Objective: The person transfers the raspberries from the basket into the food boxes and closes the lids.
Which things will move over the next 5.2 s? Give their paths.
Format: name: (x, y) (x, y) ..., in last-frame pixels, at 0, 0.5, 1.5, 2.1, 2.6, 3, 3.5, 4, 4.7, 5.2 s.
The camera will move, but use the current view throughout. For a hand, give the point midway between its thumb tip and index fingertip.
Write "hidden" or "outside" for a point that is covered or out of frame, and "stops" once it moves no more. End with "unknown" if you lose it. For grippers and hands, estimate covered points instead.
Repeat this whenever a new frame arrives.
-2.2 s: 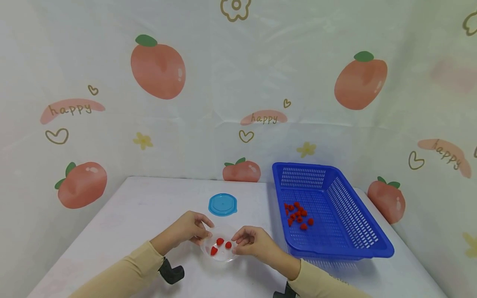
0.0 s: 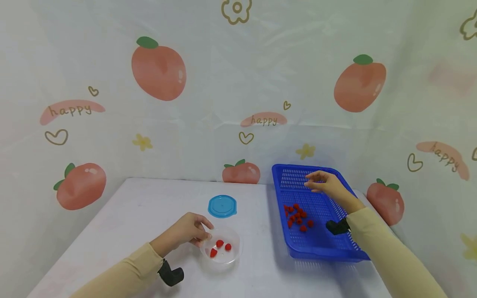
red raspberry: (310, 223) (310, 223) (310, 223) (310, 224) (310, 223) (312, 219) (310, 203) (310, 187) (295, 180) (273, 194)
right hand: (305, 182) (309, 207) (309, 225) (310, 227) (310, 227) (312, 224) (308, 208) (308, 190) (291, 182) (268, 197)

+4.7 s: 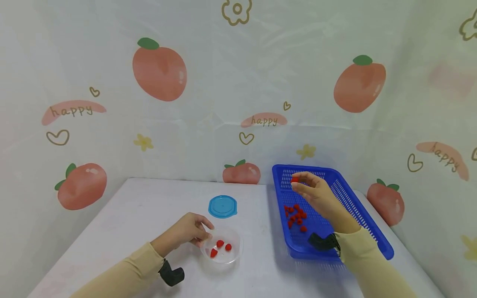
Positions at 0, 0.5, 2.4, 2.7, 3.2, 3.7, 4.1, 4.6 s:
red raspberry: (294, 180) (273, 194) (236, 240) (235, 241) (234, 242) (219, 256) stops
right hand: (291, 182) (268, 197) (230, 245) stops

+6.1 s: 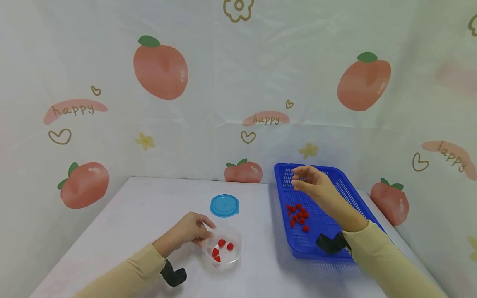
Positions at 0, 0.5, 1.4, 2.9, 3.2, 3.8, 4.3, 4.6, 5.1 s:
red raspberry: (306, 228) (306, 228) (306, 228) (308, 226) (305, 217) (304, 202) (299, 192) (284, 201) (255, 218)
right hand: (291, 180) (297, 191) (305, 226) (308, 230) (305, 221) (303, 206) (297, 196) (281, 204) (251, 223)

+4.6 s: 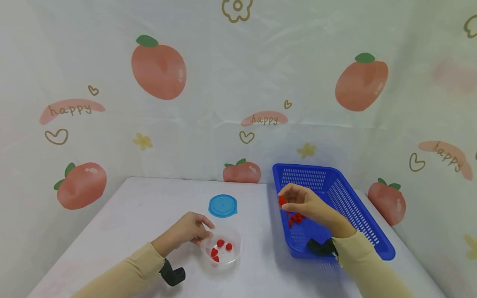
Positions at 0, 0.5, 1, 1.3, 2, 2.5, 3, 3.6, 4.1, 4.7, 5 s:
red raspberry: (282, 201) (254, 219) (242, 235) (240, 238) (238, 241) (237, 242) (237, 242) (237, 243) (234, 249) (227, 260) (227, 260)
right hand: (280, 204) (250, 223) (238, 239) (234, 242) (233, 245) stops

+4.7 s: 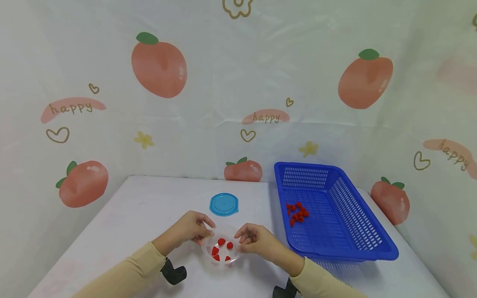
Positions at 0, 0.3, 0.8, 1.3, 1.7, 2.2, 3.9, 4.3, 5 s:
red raspberry: (306, 214) (306, 214) (306, 214) (306, 214) (306, 214) (306, 214) (306, 213) (307, 212) (311, 197)
right hand: (234, 246) (234, 246) (234, 245) (256, 213) (290, 174) (307, 175) (308, 218) (308, 217) (310, 200)

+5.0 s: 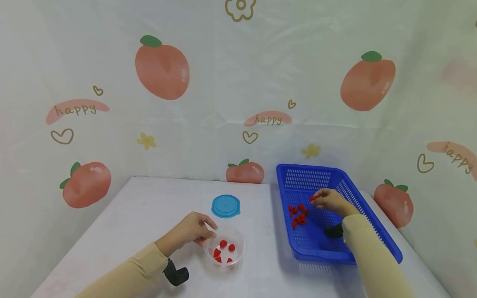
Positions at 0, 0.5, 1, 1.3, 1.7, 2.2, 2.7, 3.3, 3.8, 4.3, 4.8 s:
red raspberry: (313, 199) (308, 188) (303, 180) (296, 180) (285, 189) (273, 203) (256, 223) (242, 241) (240, 242) stops
right hand: (312, 203) (307, 190) (301, 183) (293, 185) (282, 193) (270, 207) (251, 227) (237, 246) (235, 247) stops

